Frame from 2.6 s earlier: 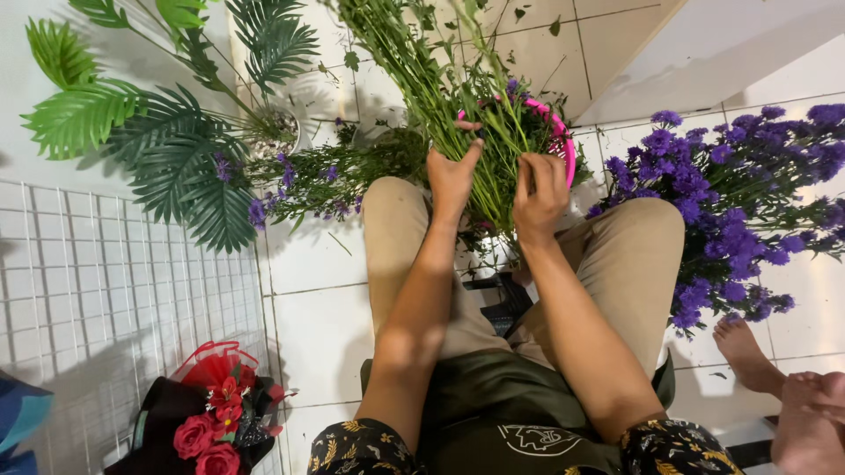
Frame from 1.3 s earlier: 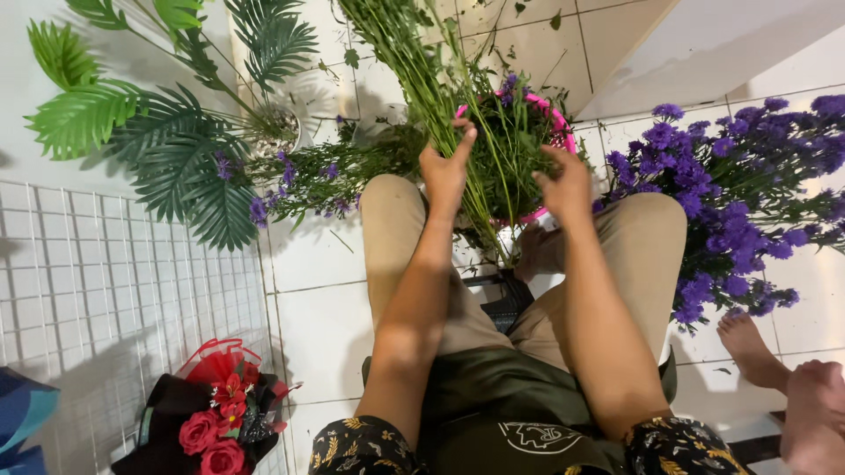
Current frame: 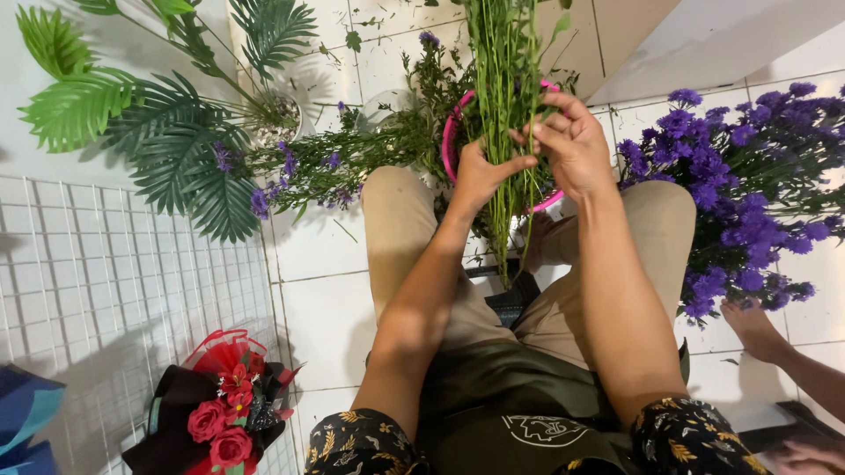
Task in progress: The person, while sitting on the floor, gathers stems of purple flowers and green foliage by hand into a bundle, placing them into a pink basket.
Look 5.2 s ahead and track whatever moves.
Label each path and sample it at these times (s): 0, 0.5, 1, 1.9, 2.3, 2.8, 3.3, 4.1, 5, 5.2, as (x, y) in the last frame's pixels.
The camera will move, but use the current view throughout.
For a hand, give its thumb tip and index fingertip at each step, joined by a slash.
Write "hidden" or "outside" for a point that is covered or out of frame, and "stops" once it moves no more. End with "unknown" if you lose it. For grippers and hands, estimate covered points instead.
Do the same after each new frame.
bunch of purple flower stems: (502, 106) (475, 80) (479, 75) (462, 66) (500, 74) (465, 71) (511, 76) (479, 83) (457, 72) (445, 87)
left hand: (540, 159)/(525, 136) (520, 139)/(507, 129) (520, 143)/(506, 129) (511, 128)/(499, 119) (521, 160)/(511, 145) (510, 135)/(498, 125) (527, 146)/(520, 152) (509, 133)/(499, 125) (493, 128)/(477, 112) (476, 123)/(463, 109)
right hand: (535, 125)/(544, 96) (529, 149)/(534, 127) (517, 102)/(522, 81) (547, 140)/(552, 104) (529, 77)/(527, 75) (525, 125)/(533, 108) (525, 101)/(528, 94) (500, 117)/(500, 107) (517, 114)/(523, 105) (492, 147)/(490, 129)

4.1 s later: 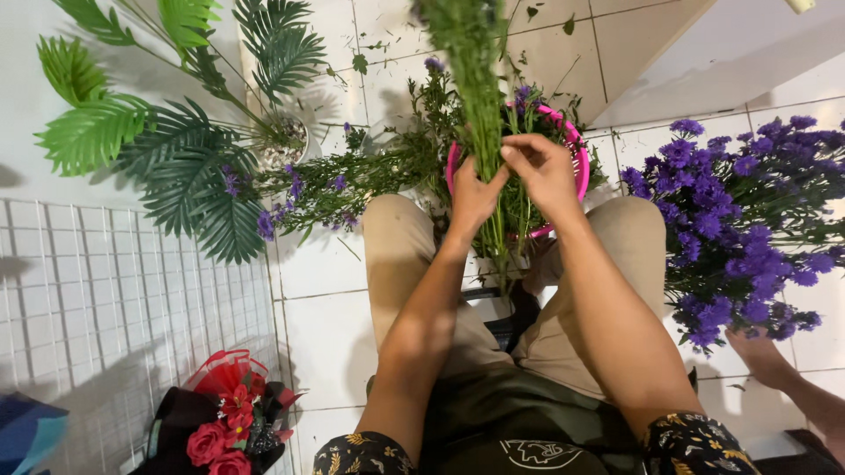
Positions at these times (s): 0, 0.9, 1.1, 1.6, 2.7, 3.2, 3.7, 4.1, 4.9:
bunch of purple flower stems: (483, 116) (462, 106) (450, 118) (418, 138) (410, 127) (433, 109) (418, 117) (433, 108) (451, 105)
left hand: (512, 164)/(502, 156) (497, 159)/(480, 142) (480, 154)/(467, 139) (444, 141)/(436, 132) (445, 149)/(446, 139) (465, 161)/(471, 148) (451, 160)/(456, 148) (479, 160)/(480, 145) (477, 138)/(469, 116)
right hand: (504, 150)/(503, 141) (520, 147)/(526, 139) (495, 178)/(493, 161) (487, 192)/(484, 195) (552, 220)/(556, 213) (515, 172)/(510, 169) (528, 162)/(522, 176) (522, 164)/(513, 172) (480, 218)/(506, 215)

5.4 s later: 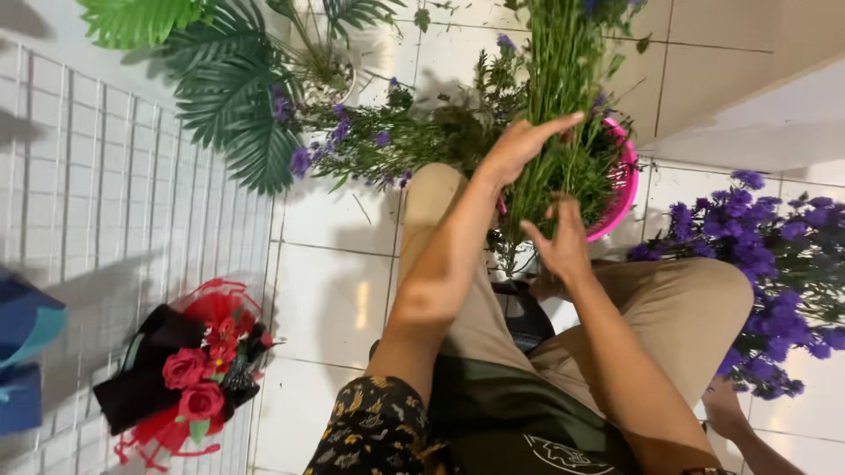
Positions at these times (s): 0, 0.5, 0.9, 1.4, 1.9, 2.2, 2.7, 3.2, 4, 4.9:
bunch of purple flower stems: (554, 106) (577, 107) (559, 115) (548, 106) (548, 111) (541, 112) (542, 109) (532, 112) (525, 107) (524, 102)
left hand: (600, 106)/(561, 130) (586, 152)/(579, 144) (578, 156)/(568, 151) (554, 156)/(544, 160) (556, 160)/(545, 158) (560, 149)/(548, 148) (550, 147)/(537, 145) (550, 142)/(542, 142) (534, 138)/(523, 134) (537, 130)/(531, 121)
right hand: (523, 224)/(550, 216) (607, 122)/(664, 85) (607, 124)/(609, 116) (601, 153)/(612, 131) (577, 150)/(582, 143) (583, 151)/(586, 146) (569, 155)/(574, 150) (567, 153)/(569, 150) (577, 149)/(581, 146) (563, 153)/(571, 130)

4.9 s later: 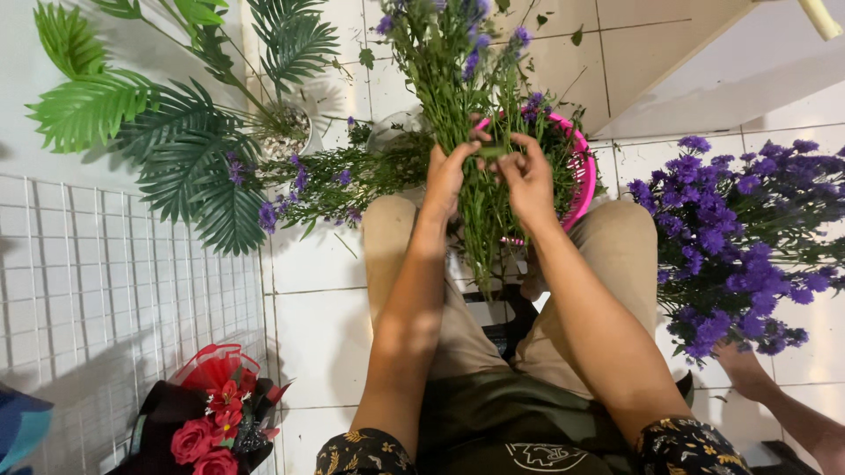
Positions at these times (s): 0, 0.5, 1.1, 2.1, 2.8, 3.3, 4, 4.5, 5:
bunch of purple flower stems: (459, 119) (454, 96) (439, 89) (416, 90) (383, 117) (381, 122) (434, 109) (465, 107) (480, 112)
left hand: (476, 142)/(472, 134) (503, 103)/(481, 92) (478, 86)/(473, 103) (412, 41)/(418, 31) (360, 81)/(365, 70) (353, 85)/(355, 76) (439, 92)/(441, 85) (477, 98)/(449, 125) (517, 133)/(506, 104)
right hand: (506, 159)/(509, 136) (505, 132)/(490, 134) (480, 93)/(482, 99) (554, 178)/(552, 164) (529, 194)/(532, 195) (527, 207)/(524, 205) (510, 189)/(503, 181) (536, 170)/(555, 151) (512, 152)/(524, 132)

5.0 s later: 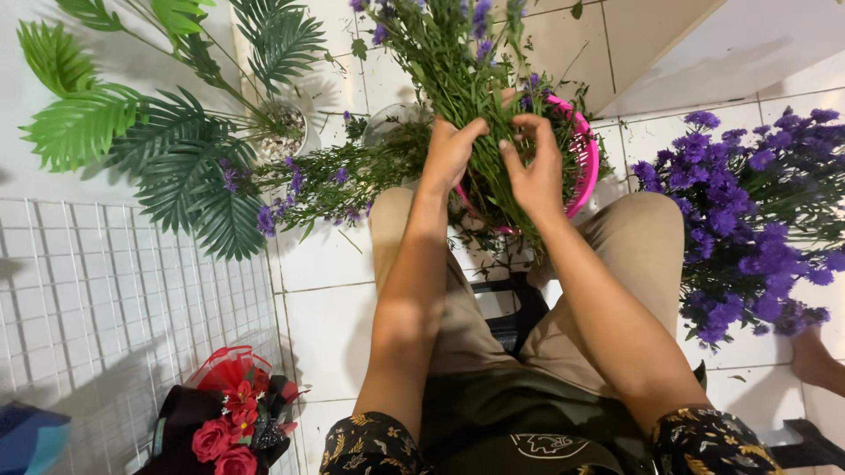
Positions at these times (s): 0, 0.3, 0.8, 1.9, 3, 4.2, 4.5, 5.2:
bunch of purple flower stems: (469, 103) (470, 105) (480, 105) (481, 107) (453, 109) (452, 113) (419, 116) (427, 114)
left hand: (509, 122)/(497, 92) (515, 109)/(489, 92) (499, 135)/(490, 121) (507, 127)/(501, 117) (470, 92)/(480, 107) (462, 103)/(467, 102) (421, 95)/(430, 99) (430, 88)/(435, 94)
right hand: (504, 142)/(515, 122) (516, 142)/(516, 136) (515, 136)/(521, 129) (532, 124)/(532, 115) (505, 163)/(504, 162) (496, 162)/(489, 159) (534, 168)/(528, 165) (520, 179)/(507, 167)

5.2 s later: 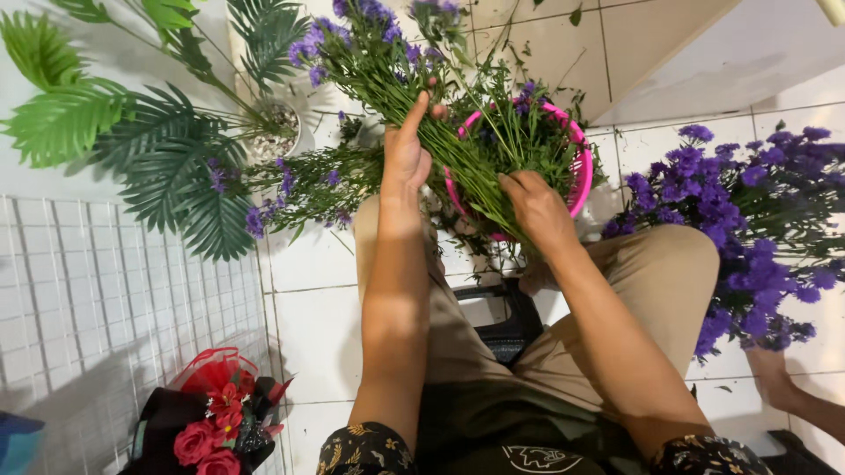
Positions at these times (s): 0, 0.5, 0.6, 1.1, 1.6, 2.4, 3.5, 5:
bunch of purple flower stems: (422, 121) (403, 121) (402, 124) (406, 120) (379, 132) (381, 114) (473, 103) (500, 112)
left hand: (426, 96)/(431, 101) (386, 91)/(395, 77) (384, 90)/(390, 78) (402, 93)/(407, 79) (343, 98)/(352, 85) (357, 83)/(374, 65) (476, 102)/(486, 82) (516, 123)/(476, 124)
right hand: (515, 189)/(502, 176) (550, 170)/(548, 162) (573, 171)/(564, 163) (485, 173)/(501, 161) (549, 181)/(546, 172) (507, 194)/(503, 193) (522, 203)/(515, 194) (528, 156)/(526, 146)

